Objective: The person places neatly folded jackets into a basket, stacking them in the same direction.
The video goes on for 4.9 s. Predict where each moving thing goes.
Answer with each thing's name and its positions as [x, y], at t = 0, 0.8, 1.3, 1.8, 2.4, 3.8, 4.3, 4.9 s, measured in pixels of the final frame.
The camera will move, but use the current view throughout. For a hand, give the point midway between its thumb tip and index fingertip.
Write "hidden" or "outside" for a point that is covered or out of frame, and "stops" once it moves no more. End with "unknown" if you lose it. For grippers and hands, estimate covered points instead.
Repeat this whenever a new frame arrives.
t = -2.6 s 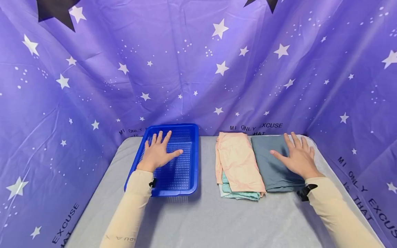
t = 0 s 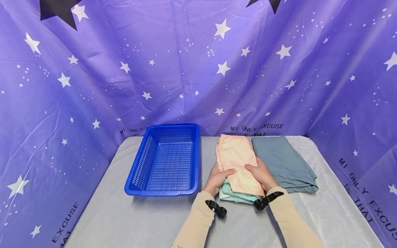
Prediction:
stack of folded pink and mint garments: [239, 167] [237, 162] [222, 153] [204, 150] [184, 149] [172, 159] [173, 161] [175, 161]
left hand: [235, 165] [232, 158] [216, 150] [199, 149] [177, 147] [169, 154] [168, 160] [166, 156]
right hand: [253, 161] [250, 153] [234, 145] [216, 143] [197, 142] [188, 149] [185, 153] [181, 174]

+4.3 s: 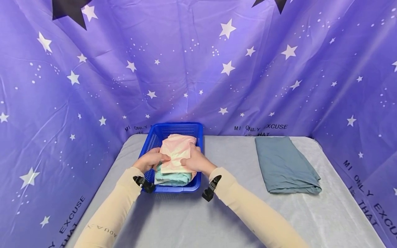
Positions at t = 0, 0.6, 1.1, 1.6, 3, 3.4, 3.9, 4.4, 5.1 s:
left hand: [172, 157] [170, 153] [172, 158] [180, 152] [253, 169] [268, 170] stops
right hand: [188, 151] [184, 172] [186, 179] [200, 166] [300, 158] [311, 162] [312, 164] [304, 165] [295, 165]

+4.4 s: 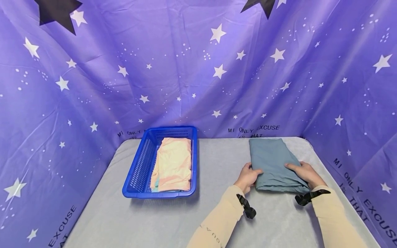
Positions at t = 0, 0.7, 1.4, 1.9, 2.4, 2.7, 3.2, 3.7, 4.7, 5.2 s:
folded gray-blue jacket: [277, 165] [272, 167] [267, 167] [262, 164] [251, 161] [243, 158] [227, 155] [212, 154] [185, 153] [178, 153]
left hand: [263, 167] [262, 168] [258, 168] [253, 166] [241, 163] [232, 160] [215, 157] [200, 156] [173, 154] [165, 153]
right hand: [296, 164] [288, 164] [284, 163] [279, 159] [269, 156] [261, 154] [247, 155] [231, 157] [205, 154] [198, 153]

